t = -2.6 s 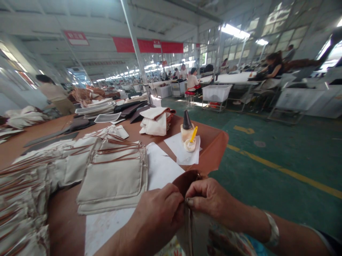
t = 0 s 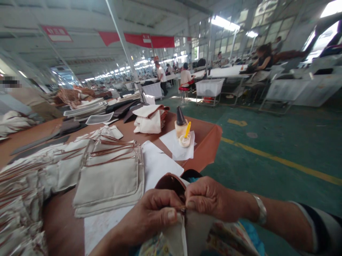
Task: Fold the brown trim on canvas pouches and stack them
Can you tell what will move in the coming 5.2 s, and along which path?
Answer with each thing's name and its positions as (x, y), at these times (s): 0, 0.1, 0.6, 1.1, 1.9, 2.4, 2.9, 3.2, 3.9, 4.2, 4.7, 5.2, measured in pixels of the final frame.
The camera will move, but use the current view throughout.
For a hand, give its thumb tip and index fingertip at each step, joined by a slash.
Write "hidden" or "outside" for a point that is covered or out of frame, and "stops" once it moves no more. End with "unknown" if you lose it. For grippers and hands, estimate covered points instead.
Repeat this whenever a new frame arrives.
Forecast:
beige canvas pouch with brown trim: (184, 224) (183, 224) (187, 197) (131, 112) (147, 112) stops
beige canvas pouch with brown trim: (107, 180) (107, 180) (107, 180) (107, 180) (104, 182) (156, 212) (179, 201) (182, 206) (184, 205) (185, 205) (188, 207) (187, 208)
left hand: (177, 211)/(180, 222) (164, 188)/(180, 214) (154, 170)/(158, 177) (53, 174)/(51, 168) (115, 163)/(116, 165) (151, 193)/(154, 201) (166, 184)/(169, 184) (179, 186)/(175, 189) (173, 187)/(170, 190) (166, 187)/(171, 190) (166, 185)/(169, 192) (180, 189)/(177, 194)
right hand: (187, 209)/(199, 213) (189, 209)/(200, 213) (172, 180)/(162, 154) (145, 108)/(145, 109) (155, 163)/(150, 162) (160, 201)/(154, 192) (179, 177)/(176, 179) (182, 180)/(183, 187) (176, 185)/(178, 186) (175, 184)/(177, 186) (175, 188)/(177, 189) (181, 188)/(182, 187)

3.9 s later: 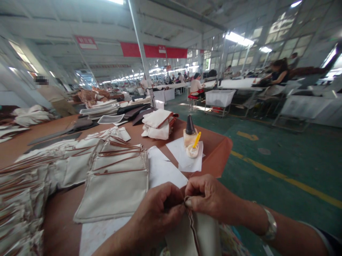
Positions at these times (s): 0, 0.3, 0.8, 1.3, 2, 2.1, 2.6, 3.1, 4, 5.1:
beige canvas pouch with brown trim: (192, 229) (194, 230) (197, 232) (196, 234) (198, 244) (199, 245) (200, 246) (206, 251) (185, 237) (190, 226)
left hand: (183, 206)/(179, 209) (175, 205)/(180, 209) (174, 202)/(177, 210) (191, 211)/(187, 216) (195, 227)/(192, 227) (196, 223)/(192, 226) (195, 220)/(186, 233) (206, 230)/(189, 239) (159, 235)/(157, 225) (188, 202)/(184, 204)
right hand: (187, 204)/(188, 205) (186, 204)/(187, 205) (185, 208)/(186, 209) (191, 209)/(192, 207) (204, 224)/(195, 229) (207, 228)/(196, 231) (205, 219)/(211, 234) (204, 225)/(215, 230) (206, 209)/(219, 206) (195, 195)/(192, 200)

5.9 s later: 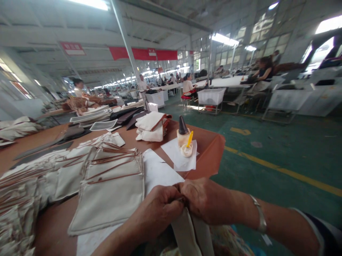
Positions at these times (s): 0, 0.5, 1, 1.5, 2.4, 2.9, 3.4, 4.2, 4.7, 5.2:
beige canvas pouch with brown trim: (190, 229) (188, 229) (189, 233) (189, 239) (190, 241) (185, 242) (188, 243) (189, 243) (188, 232) (122, 157)
left hand: (183, 205)/(180, 215) (183, 206)/(179, 216) (182, 208)/(183, 219) (187, 216)/(185, 223) (179, 233)/(175, 214) (179, 225)/(178, 228) (173, 225)/(177, 231) (177, 224)/(179, 232) (172, 205)/(175, 211) (37, 209)/(29, 200)
right hand: (187, 202)/(185, 205) (184, 208)/(188, 203) (190, 203)/(187, 210) (200, 214)/(193, 217) (187, 215)/(194, 220) (184, 218)/(189, 224) (183, 220)/(190, 223) (189, 224)/(194, 225) (183, 213)/(173, 186) (139, 132)/(143, 133)

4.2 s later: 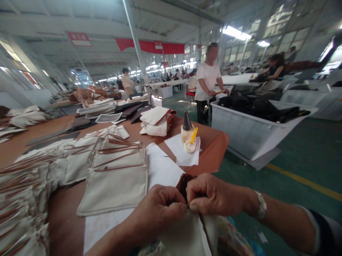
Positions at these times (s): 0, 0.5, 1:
beige canvas pouch with brown trim: (191, 229) (191, 218) (129, 147)
left hand: (181, 211)/(182, 219) (177, 193)/(179, 200) (52, 188)/(45, 180)
right hand: (193, 212)/(196, 214) (188, 201)/(178, 177) (146, 124)/(149, 125)

